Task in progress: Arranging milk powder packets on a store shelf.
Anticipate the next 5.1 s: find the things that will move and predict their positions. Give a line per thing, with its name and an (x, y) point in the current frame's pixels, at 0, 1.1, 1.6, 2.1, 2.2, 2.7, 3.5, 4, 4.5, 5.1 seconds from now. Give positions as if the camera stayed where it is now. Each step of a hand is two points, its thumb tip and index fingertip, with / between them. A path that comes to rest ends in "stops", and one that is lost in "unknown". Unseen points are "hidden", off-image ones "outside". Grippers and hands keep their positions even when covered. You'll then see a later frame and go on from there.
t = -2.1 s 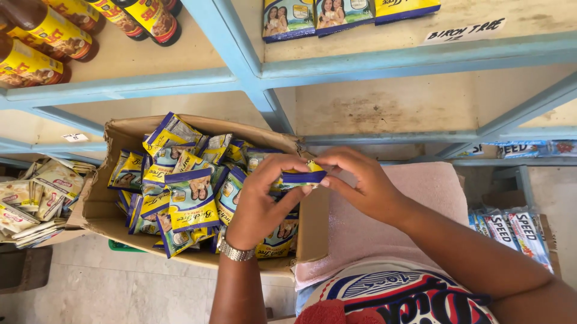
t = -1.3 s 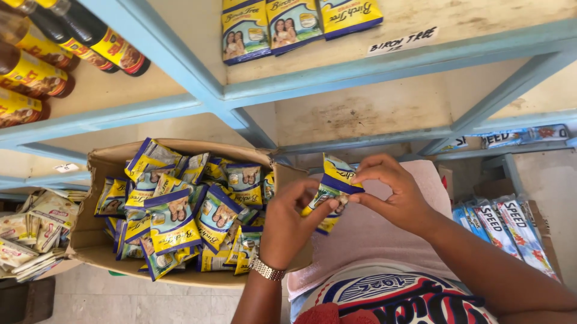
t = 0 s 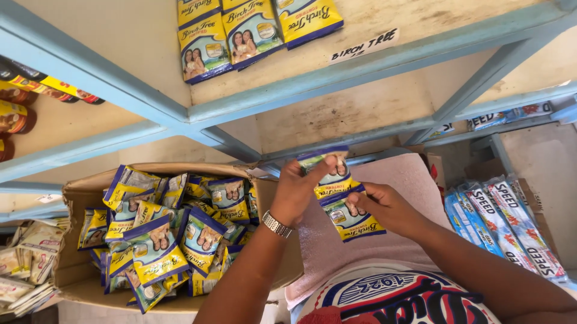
yellow and blue Birch Tree milk powder twin sachet: (341, 193) (331, 197) (334, 187) (353, 182) (357, 180) (352, 160) (369, 153) (406, 104) outside outside
left hand: (332, 161)/(335, 162) (302, 150)/(301, 150) (284, 144)/(291, 152) (323, 169)/(324, 154) (330, 171)/(339, 165) (347, 186)/(345, 159) (349, 187)/(340, 141) (371, 146)/(363, 97) (388, 52)/(376, 14) (368, 12)/outside
right hand: (352, 199)/(347, 203) (347, 218)/(339, 202) (362, 211)/(354, 191) (369, 201)/(363, 175) (367, 196)/(364, 167) (374, 171)/(369, 149) (393, 182)/(390, 153) (432, 151)/(437, 107) (464, 52)/outside outside

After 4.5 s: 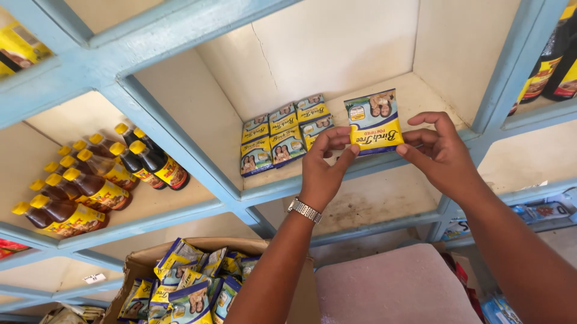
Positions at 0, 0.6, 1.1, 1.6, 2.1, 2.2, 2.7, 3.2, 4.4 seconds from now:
yellow and blue Birch Tree milk powder twin sachet: (374, 121) (362, 118) (359, 116) (361, 112) (358, 104) (357, 102) (349, 97) (348, 96) (344, 94)
left hand: (356, 149)/(347, 131) (349, 130)/(346, 121) (348, 129)/(347, 126) (356, 126)/(354, 113) (357, 119)/(354, 108) (354, 113)/(351, 106) (341, 107)/(341, 111) stops
right hand: (402, 149)/(412, 123) (383, 121)/(383, 113) (379, 115)/(376, 111) (377, 124)/(376, 110) (377, 126)/(371, 105) (378, 123)/(371, 102) (370, 103)/(359, 93) (360, 110)/(351, 96) (357, 111)/(349, 97)

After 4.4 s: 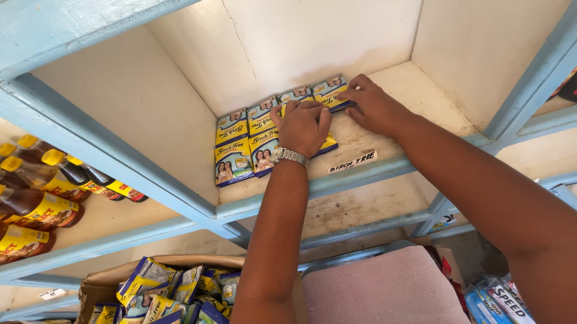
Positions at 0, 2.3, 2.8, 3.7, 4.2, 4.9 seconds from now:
left hand: (327, 109)/(326, 115) outside outside outside outside outside/(248, 320)
right hand: (348, 113)/(339, 97) (367, 202)/(364, 197) outside outside outside/(264, 317) (283, 294)/(284, 294)

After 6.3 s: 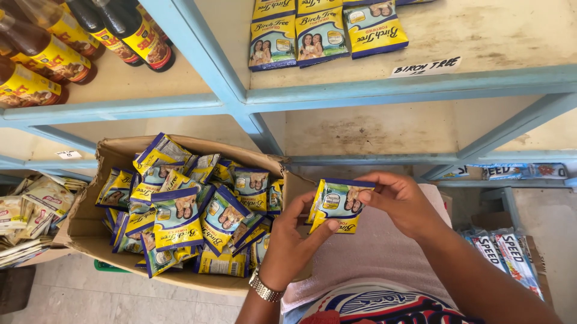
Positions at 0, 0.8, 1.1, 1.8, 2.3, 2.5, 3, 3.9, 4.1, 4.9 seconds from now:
yellow and blue Birch Tree milk powder twin sachet: (340, 206) (353, 193) (353, 185) (382, 146) (442, 24) outside outside (443, 33) (441, 33) (445, 30)
left hand: (335, 223)/(323, 195) (346, 218)/(338, 191) (345, 218)/(333, 184) (365, 177)/(361, 138) (409, 65)/(406, 21) (420, 36)/outside (417, 30)/outside (430, 54)/(432, 33) (430, 60)/(433, 39) (438, 58)/(444, 39)
right hand: (364, 196)/(355, 185) (374, 195)/(366, 179) (375, 211)/(372, 167) (412, 183)/(412, 147) (483, 78)/(510, 19) (492, 38)/outside (478, 31)/outside (485, 33)/(487, 17) (480, 36)/(477, 20) (478, 45)/(475, 30)

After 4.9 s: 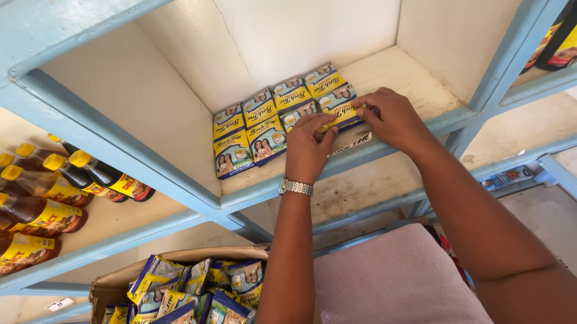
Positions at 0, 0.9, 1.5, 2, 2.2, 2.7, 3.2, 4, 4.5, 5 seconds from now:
yellow and blue Birch Tree milk powder twin sachet: (342, 106) (332, 113) stops
yellow and blue Birch Tree milk powder twin sachet: outside outside outside outside outside outside outside outside (251, 299) (267, 276)
left hand: (335, 129)/(334, 117) (317, 126)/(316, 113) (299, 180)/(295, 165) (239, 237)/(242, 227) (221, 255)/(228, 249) (228, 278)/(220, 263) (213, 272)/(220, 260) (224, 263)/(224, 260) (222, 266)/(236, 267) (243, 268)/(258, 259)
right hand: (360, 112)/(354, 105) (361, 111)/(362, 99) (377, 118)/(378, 107) (362, 152)/(376, 132) (344, 191)/(352, 173) (265, 294)/(254, 285) (237, 311)/(237, 304) outside/(232, 306) (240, 283)/(239, 277) (269, 255)/(266, 253)

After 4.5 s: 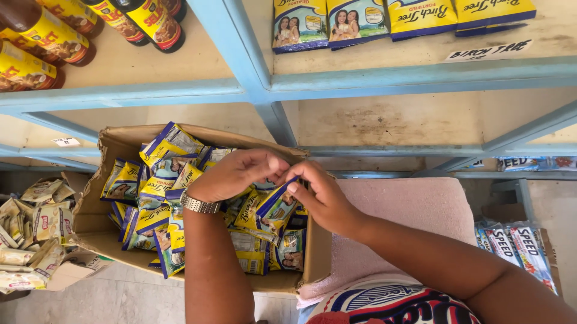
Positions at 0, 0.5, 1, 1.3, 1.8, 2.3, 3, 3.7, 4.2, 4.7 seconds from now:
yellow and blue Birch Tree milk powder twin sachet: (278, 203) (300, 187) (305, 193) (308, 188) (321, 185) (341, 181) (338, 187) (333, 189) (359, 176) (353, 183)
left hand: (273, 163)/(283, 168) (301, 174)/(309, 168) (309, 188)/(310, 159) (315, 189)/(321, 135) (316, 173)/(324, 137) (321, 168)/(327, 130) (319, 145)/(322, 149) (327, 154)/(327, 146) (361, 203)/(357, 170) (353, 182)/(352, 168)
right hand: (289, 189)/(288, 182) (333, 169)/(330, 166) (349, 187)/(336, 180) (345, 205)/(338, 179) (359, 214)/(364, 198) (373, 198)/(375, 195) (362, 201)/(362, 199) (368, 215)/(364, 205) (381, 190)/(379, 179) (379, 188)/(378, 178)

